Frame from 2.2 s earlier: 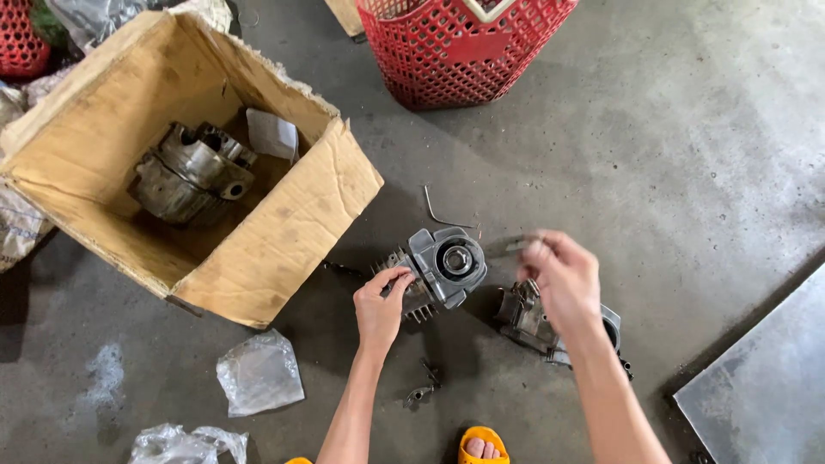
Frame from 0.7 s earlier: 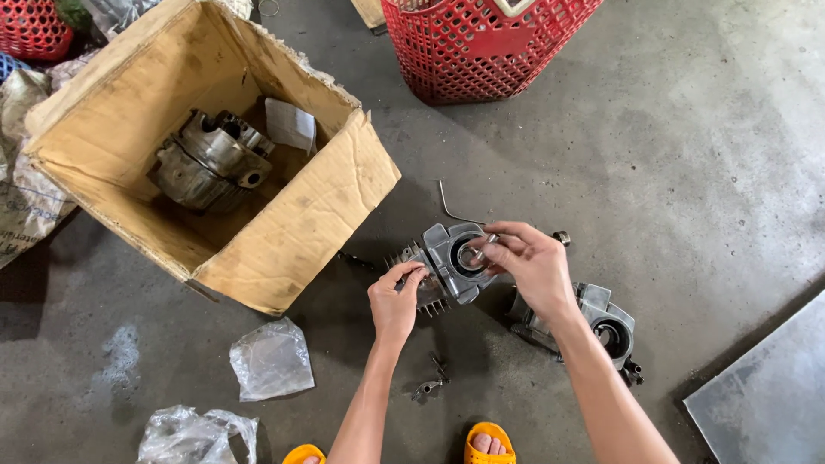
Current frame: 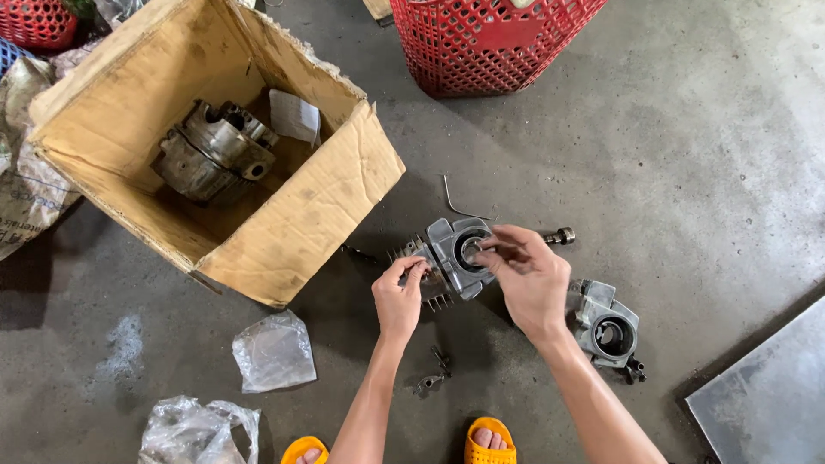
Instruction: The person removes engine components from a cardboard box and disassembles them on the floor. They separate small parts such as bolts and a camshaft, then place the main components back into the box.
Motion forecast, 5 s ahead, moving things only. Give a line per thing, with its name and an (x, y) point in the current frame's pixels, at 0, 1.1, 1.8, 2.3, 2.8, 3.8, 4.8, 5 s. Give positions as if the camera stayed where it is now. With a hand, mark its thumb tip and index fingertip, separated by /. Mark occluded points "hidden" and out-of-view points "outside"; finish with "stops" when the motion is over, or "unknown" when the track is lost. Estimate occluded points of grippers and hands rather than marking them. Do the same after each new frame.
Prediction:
finned cylinder block: (421, 273) (406, 282) (364, 291) (360, 290) (360, 274) stops
small steel pin: hidden (477, 144) (477, 144) (477, 144) (477, 144) (588, 183) (525, 200) (508, 198)
left hand: (423, 265)/(428, 262) (406, 317)/(400, 241) (369, 328)/(365, 257) (376, 328)/(366, 254) (411, 266)/(409, 259) (412, 273)/(415, 267) stops
right hand: (474, 254)/(495, 229) (465, 256)/(459, 253) (458, 247)/(452, 248) (524, 232)/(523, 230) (529, 211)/(531, 185) (579, 198)/(582, 180) (533, 199)/(530, 190) (510, 213)/(510, 201)

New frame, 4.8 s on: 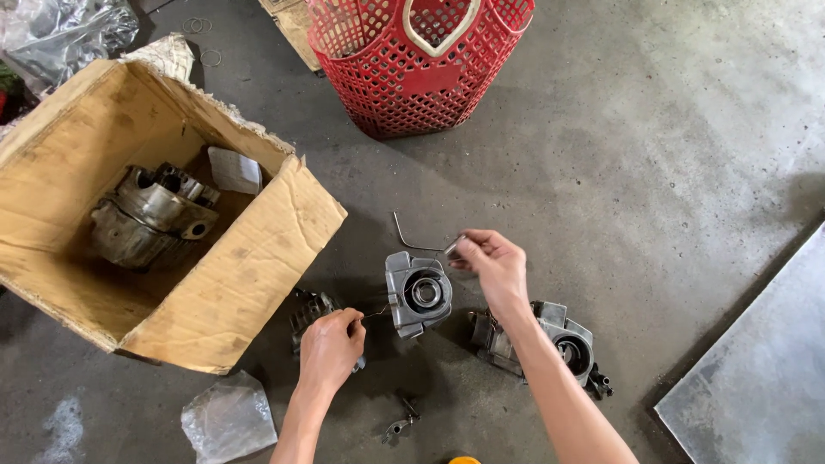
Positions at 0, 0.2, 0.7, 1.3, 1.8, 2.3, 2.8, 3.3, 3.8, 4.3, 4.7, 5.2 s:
small steel pin: (455, 245) (441, 242) (422, 173) (401, 150) (457, 186) (390, 263) (362, 290) (352, 301) hidden hidden hidden hidden
left hand: (355, 326)/(358, 317) (355, 326)/(360, 317) (352, 320)/(359, 316) (339, 319)/(340, 314) (338, 314)/(339, 308) (365, 289)/(364, 280) (363, 298)/(364, 283) (364, 306)/(360, 279) (365, 298)/(363, 291) (384, 300)/(384, 299) (366, 299)/(371, 288) (385, 314)/(386, 300)
right hand: (464, 242)/(461, 233) (445, 257)/(445, 244) (453, 229)/(449, 220) (422, 186)/(402, 160) (460, 200)/(463, 191) (398, 271)/(401, 253) (377, 294)/(377, 279) (373, 304)/(365, 292) (433, 318)/(434, 307) (425, 314)/(420, 311) (411, 312)/(406, 308) (400, 302)/(394, 299)

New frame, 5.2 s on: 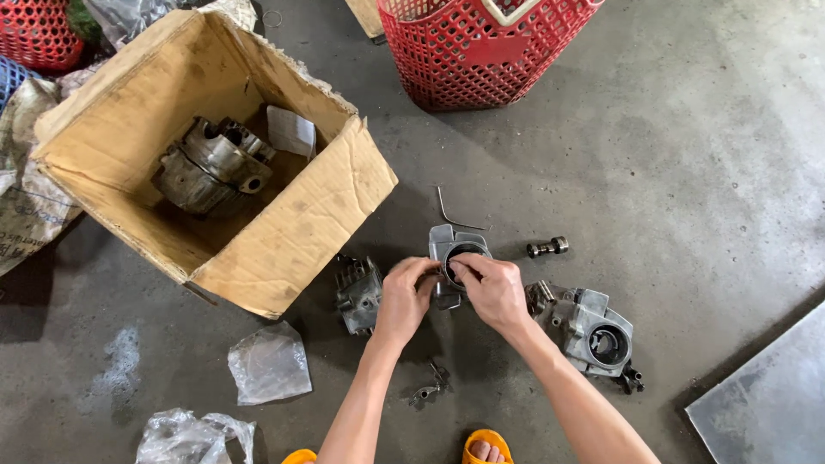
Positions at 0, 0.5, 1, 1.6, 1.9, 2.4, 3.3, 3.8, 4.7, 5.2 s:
gray cylinder head with bearing: (459, 264) (461, 261) (458, 258) (462, 261) (464, 263) (461, 264) (456, 264) (455, 261) (488, 239) (247, 114)
left hand: (438, 277)/(441, 264) (422, 265)/(424, 255) (446, 263)/(447, 267) (438, 259)/(440, 255) (439, 261)/(442, 257) (444, 260)/(448, 260) (416, 244)/(400, 239) (367, 348)/(360, 261) (269, 264)/(251, 254) (267, 261)/(261, 259)
right hand: (455, 267)/(449, 264) (479, 250)/(472, 249) (472, 264)/(464, 264) (466, 277)/(457, 277) (464, 257)/(459, 242) (457, 256)/(451, 250) (465, 284)/(498, 250) (440, 301)/(505, 268) (507, 231)/(537, 213) (276, 142)/(228, 52)

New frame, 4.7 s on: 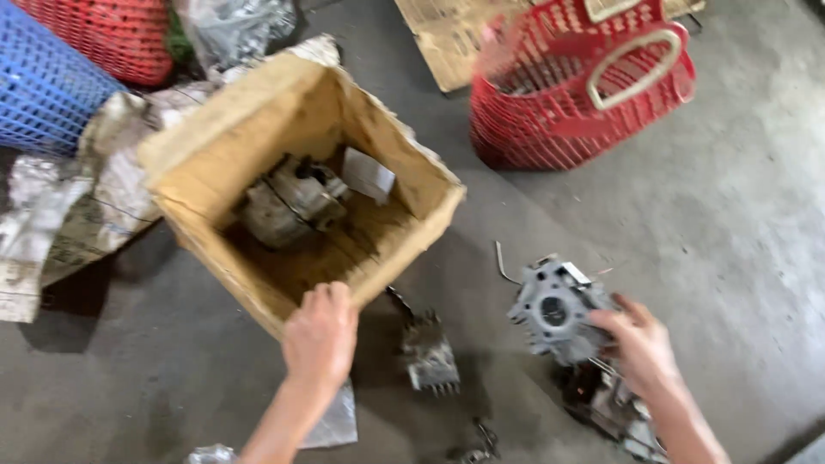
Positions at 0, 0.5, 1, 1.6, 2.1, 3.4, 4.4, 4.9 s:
open cardboard box: (307, 200) (289, 200) (288, 195) (299, 200) (302, 198) (293, 203) (291, 215) (269, 208)
gray cylinder head with bearing: (561, 309) (359, 167) (357, 219) stops
finned cylinder block: (429, 352) (429, 352) (429, 352) (429, 352) (429, 352) (429, 352) (470, 342) (347, 158)
grimy brownish cylinder head: (294, 202) (294, 202) (294, 202) (294, 202) (288, 207) (258, 205) (268, 217) (268, 217)
left hand: (348, 308)/(335, 297) (352, 307)/(347, 305) (349, 309)/(345, 317) (347, 300)/(342, 308) (358, 311)/(354, 314) (376, 320)/(369, 316) (355, 306)/(354, 309) (355, 309)/(357, 311)
right hand: (590, 310)/(614, 292) (406, 208)/(375, 118) (399, 203)/(367, 162) (400, 392)/(397, 339) (302, 220)/(304, 177) (268, 188)/(272, 167) (486, 349)/(499, 289) (378, 165)/(409, 125)

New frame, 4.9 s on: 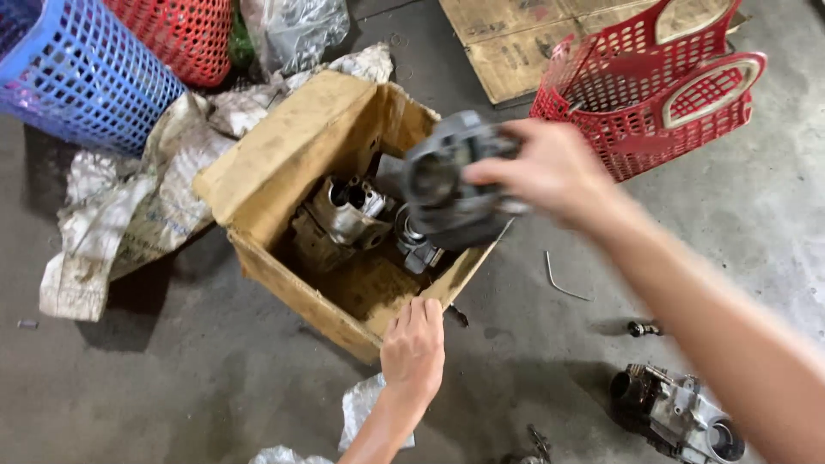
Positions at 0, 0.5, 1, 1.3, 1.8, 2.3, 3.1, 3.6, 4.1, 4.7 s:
open cardboard box: (355, 217) (361, 198) (370, 217) (377, 217) (410, 227) (327, 210) stops
finned cylinder block: (462, 178) (424, 203) (422, 202) (420, 202) (355, 171) stops
cylinder and head assembly with studs: (677, 412) (677, 412) (677, 412) (677, 412) (677, 412) (677, 412) (592, 398) (459, 314) (461, 307) (461, 306)
thin black rod: (459, 314) (459, 314) (459, 314) (459, 314) (459, 314) (459, 314) (459, 314) hidden hidden (464, 339)
left hand: (425, 316)/(431, 318) (429, 308)/(428, 318) (429, 320)/(421, 317) (431, 318)/(423, 315) (432, 325)/(404, 323) (497, 405)/(492, 365) (578, 405)/(545, 382) (460, 330)/(445, 300) (460, 322)/(434, 276) (510, 331)/(526, 309)
right hand: (478, 183)/(499, 143) (447, 189)/(454, 166) (463, 179)/(462, 178) (459, 171)/(458, 174) (603, 252)/(616, 227) (741, 453)/(754, 441) (623, 429)/(608, 425) (481, 347)/(474, 345) (483, 367)/(474, 349) (751, 444)/(750, 431)

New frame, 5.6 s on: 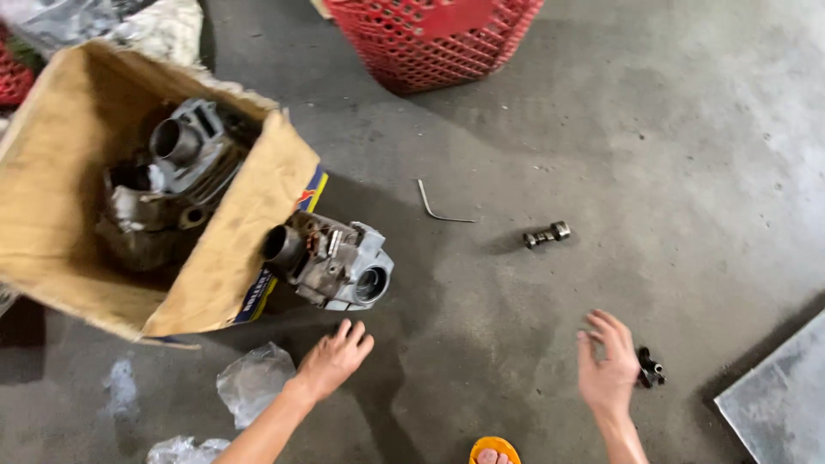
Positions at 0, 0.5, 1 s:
short steel camshaft: (547, 235) (547, 235) (567, 241)
left hand: (349, 351)/(361, 339) (327, 335)/(334, 314) (447, 342)/(445, 336)
right hand: (583, 336)/(588, 316) (561, 271)/(558, 239) (563, 267)/(574, 245)

